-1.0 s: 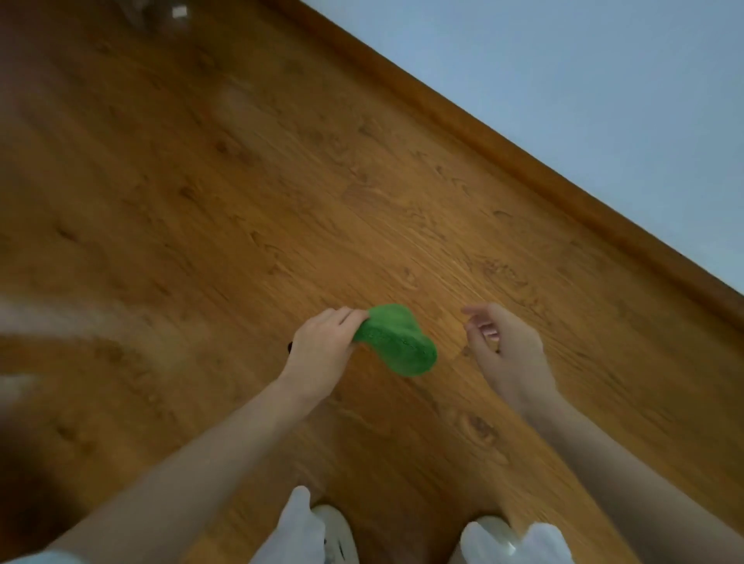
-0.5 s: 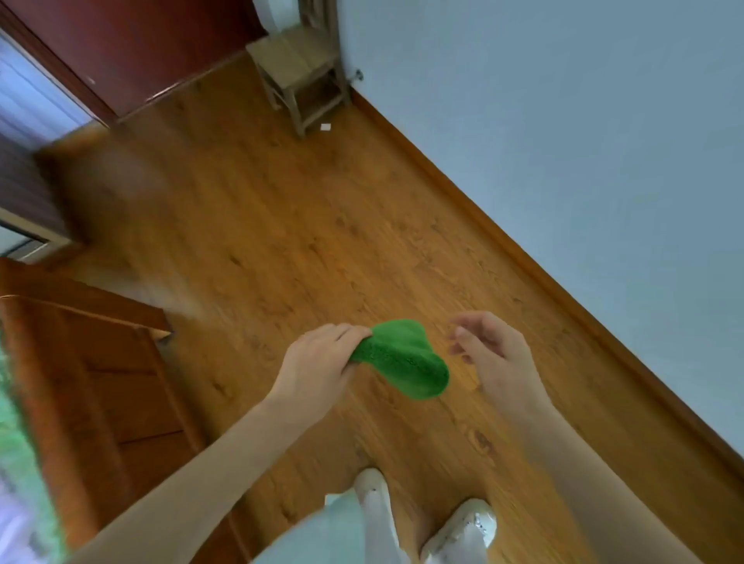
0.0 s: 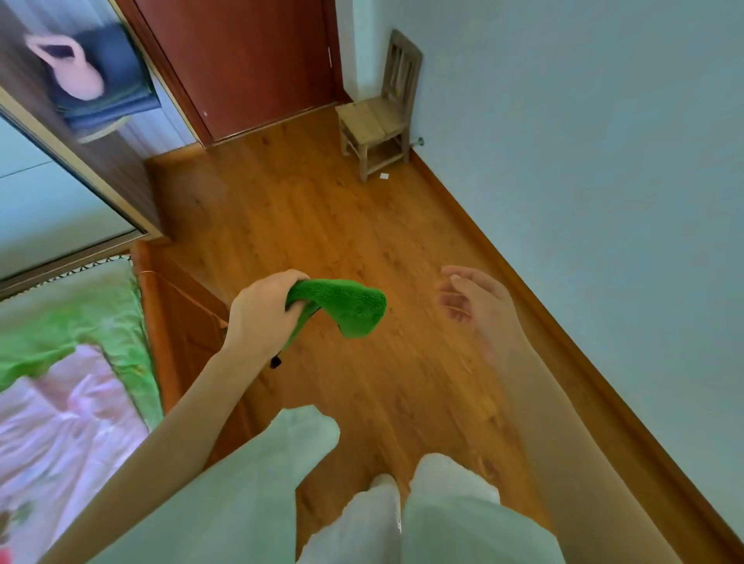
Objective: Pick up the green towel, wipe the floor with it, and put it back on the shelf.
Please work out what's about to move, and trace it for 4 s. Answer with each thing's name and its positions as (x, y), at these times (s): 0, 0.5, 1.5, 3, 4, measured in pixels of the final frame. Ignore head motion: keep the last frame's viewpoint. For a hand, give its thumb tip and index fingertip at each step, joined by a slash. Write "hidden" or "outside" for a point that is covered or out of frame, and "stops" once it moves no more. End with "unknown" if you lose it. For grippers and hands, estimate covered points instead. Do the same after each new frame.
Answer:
green towel: (336, 305) (282, 224) (161, 44) outside outside
left hand: (305, 292)/(310, 281) (250, 208)/(255, 201) (133, 35)/(134, 27) outside outside
right hand: (452, 275)/(439, 268) (352, 171)/(340, 166) (192, 16)/(179, 12) outside outside

